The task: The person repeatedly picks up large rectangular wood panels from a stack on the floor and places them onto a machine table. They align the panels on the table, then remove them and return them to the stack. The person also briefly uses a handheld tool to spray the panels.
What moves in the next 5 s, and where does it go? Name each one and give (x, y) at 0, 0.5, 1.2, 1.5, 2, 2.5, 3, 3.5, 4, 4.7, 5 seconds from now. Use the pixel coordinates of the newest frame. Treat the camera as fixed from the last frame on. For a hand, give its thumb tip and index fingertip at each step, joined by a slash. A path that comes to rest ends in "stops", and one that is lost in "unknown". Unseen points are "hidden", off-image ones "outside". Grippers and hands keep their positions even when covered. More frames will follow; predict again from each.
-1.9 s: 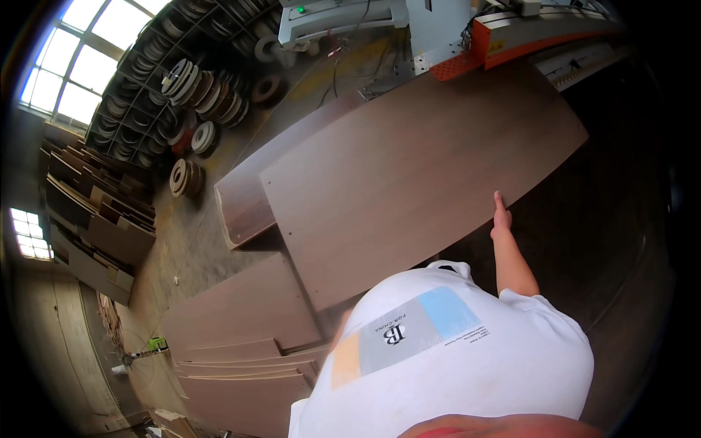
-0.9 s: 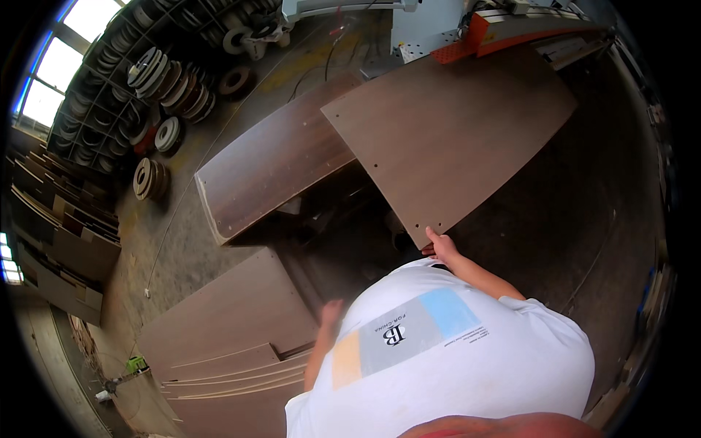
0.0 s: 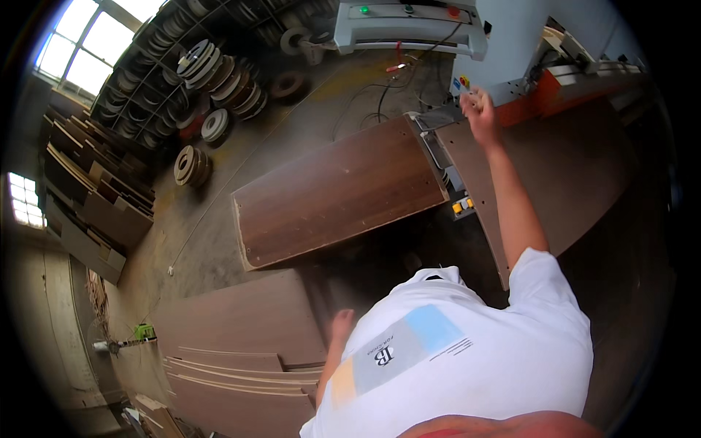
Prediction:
metal air spray gun with hose: (399, 66) (409, 56) (371, 238) (324, 287) (365, 411) (408, 402) (355, 386) (268, 399) (252, 397) (300, 366) (296, 354)
left hand: (351, 313)/(352, 313) (362, 327)/(361, 325) (372, 261)/(359, 252) (326, 304)/(334, 304) (355, 408)/(362, 407) (398, 402)/(404, 399) (349, 388)/(355, 388) (261, 399)/(266, 398) (247, 398)/(252, 398) (295, 368)/(297, 368) (289, 359)/(292, 362)
right hand: (462, 98)/(470, 90) (438, 12)/(432, 20) (349, 138)/(340, 167) (277, 230)/(272, 224) (331, 285)/(325, 275) (327, 313)/(326, 309) (328, 302)/(334, 294) (319, 319)/(319, 316) (334, 317)/(336, 312) (337, 320)/(341, 313) (339, 321)/(343, 315)

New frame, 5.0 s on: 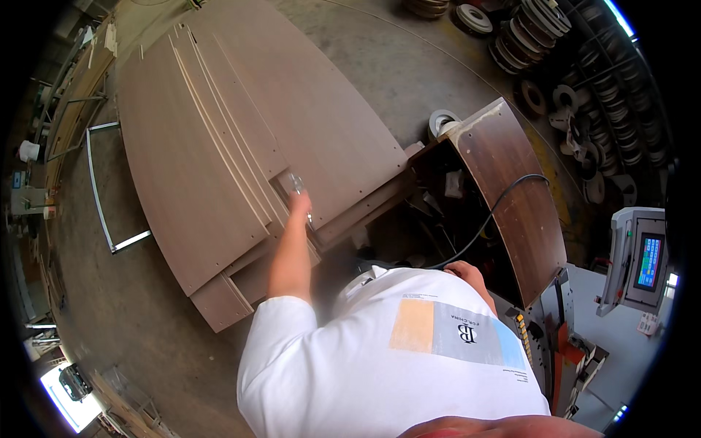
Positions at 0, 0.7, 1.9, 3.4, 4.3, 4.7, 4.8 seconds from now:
metal air spray gun with hose: (297, 185) (280, 133) (378, 226) (599, 256) hidden hidden hidden
left hand: (304, 190)/(304, 196) (292, 139)/(292, 145) (378, 240)/(372, 239) (367, 293)/(366, 284) (337, 289)/(337, 288) (260, 262)/(264, 262) (248, 255)/(253, 255)
right hand: (449, 274)/(448, 271) (454, 285)/(454, 282) (487, 269)/(482, 265) (593, 248)/(591, 251) (456, 270)/(452, 269) (444, 299)/(447, 305) (449, 300)/(449, 308)

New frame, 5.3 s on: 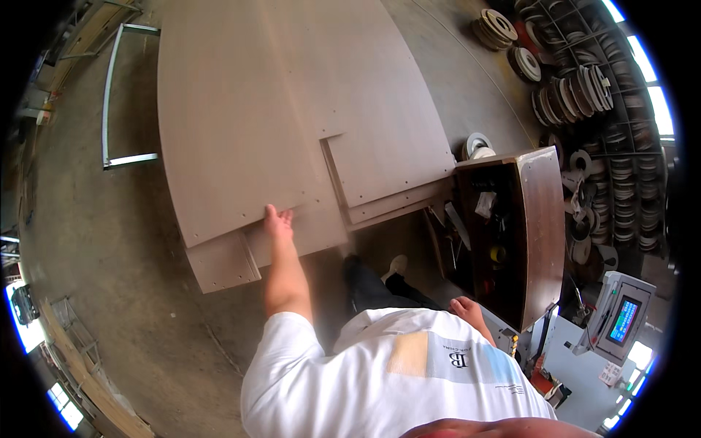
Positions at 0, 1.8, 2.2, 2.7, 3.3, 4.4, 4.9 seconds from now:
brown wood panel: (228, 126) (471, 177) (548, 206) (551, 235) (527, 255) (529, 353) (529, 336)
left hand: (270, 204)/(274, 206) (368, 272)/(380, 267) (427, 234)/(425, 238) (345, 175)/(358, 179) (344, 153)/(347, 159) (459, 293)/(462, 284) (476, 265)/(469, 266)
right hand: (454, 302)/(452, 305) (413, 257)/(403, 257) (520, 257)/(510, 257) (535, 308)/(525, 314) (505, 333)/(493, 339) (458, 389)/(450, 379) (461, 358)/(454, 350)

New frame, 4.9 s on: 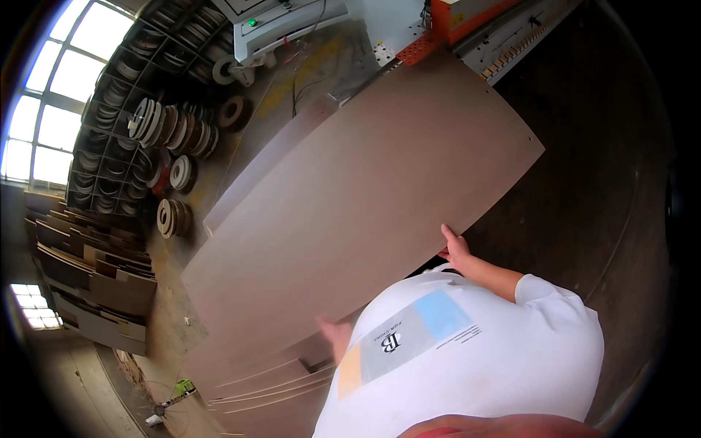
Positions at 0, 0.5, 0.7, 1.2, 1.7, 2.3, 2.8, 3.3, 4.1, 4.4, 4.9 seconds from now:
brown wood panel: (356, 203) (350, 205) (351, 205) (370, 187) (385, 179) (393, 177) (402, 170) (415, 169) (436, 141) (450, 124) (471, 112)
left hand: (317, 313)/(327, 302) (315, 325)/(324, 313) (316, 323)/(326, 311) (334, 309)/(345, 299) (369, 289)/(378, 280) outside unknown
right hand: (443, 225)/(439, 231) (441, 222)/(437, 228) (441, 220)/(438, 227) (459, 203)/(456, 211) (487, 171)/(484, 180) (495, 158)/(498, 168) (464, 216)/(467, 225) (434, 252)/(435, 259) (422, 240)/(418, 251) (444, 220)/(440, 233) (477, 188)/(471, 198)

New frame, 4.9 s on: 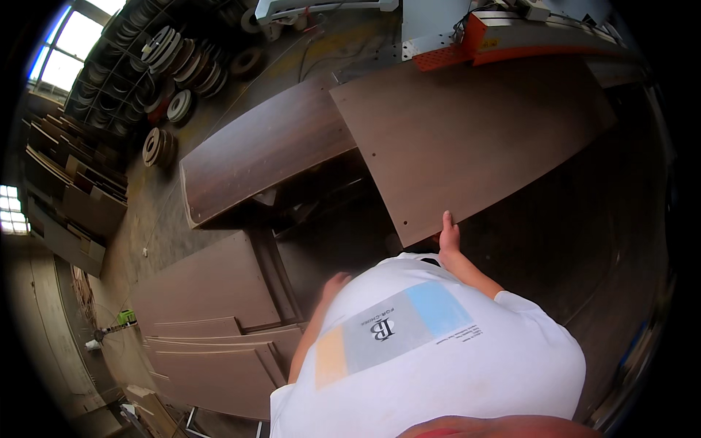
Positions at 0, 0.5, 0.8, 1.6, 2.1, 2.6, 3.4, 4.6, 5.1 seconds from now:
brown wood panel: (471, 137) (503, 119) (503, 119) hidden hidden hidden hidden hidden hidden
brown wood panel: (210, 380) (210, 380) (210, 380) (210, 380) (205, 419) (197, 420) (205, 412) (183, 418) (143, 348)
left hand: (349, 279)/(348, 276) (339, 293)/(339, 292) (345, 312)/(344, 311) (324, 348)/(327, 345) (283, 380)/(279, 383) (281, 381)/(279, 382) (300, 350)/(299, 348) (299, 374)/(310, 362) (263, 312)/(269, 301)
right hand: (448, 212)/(438, 219) (422, 239)/(421, 240) (411, 239)/(413, 243) (371, 260)/(380, 257) (345, 290)/(354, 285) (338, 295)/(346, 287) (316, 311)/(324, 303) (284, 311)/(289, 301) (243, 290)/(251, 289)

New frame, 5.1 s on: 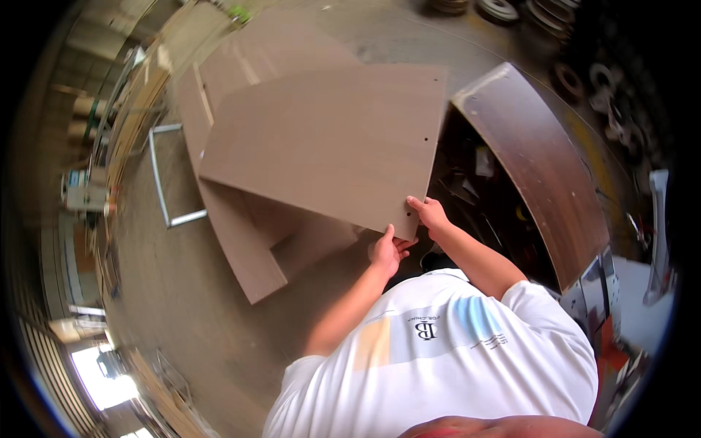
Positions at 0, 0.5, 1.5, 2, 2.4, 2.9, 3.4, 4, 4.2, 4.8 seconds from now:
brown wood panel: (329, 137) (415, 134) (462, 176) (525, 254) (550, 292) (527, 264) (555, 293) (536, 269) (535, 267) (534, 274)
left hand: (386, 224)/(401, 226) (318, 207)/(334, 211) (307, 169)/(320, 171) (382, 177)/(392, 180) (431, 221)/(440, 226) (423, 219)/(432, 224) (431, 223)/(439, 229) (428, 221)/(433, 233) (418, 202)/(426, 213) (406, 211)/(410, 219)
right hand: (411, 198)/(409, 202) (532, 201)/(527, 212) (516, 292)/(506, 301) (516, 362)/(502, 363) (533, 372)/(537, 378) (564, 234)/(582, 234) (514, 393)/(509, 404) (481, 329)/(473, 316) (481, 324)/(473, 314) (487, 336)/(476, 327)

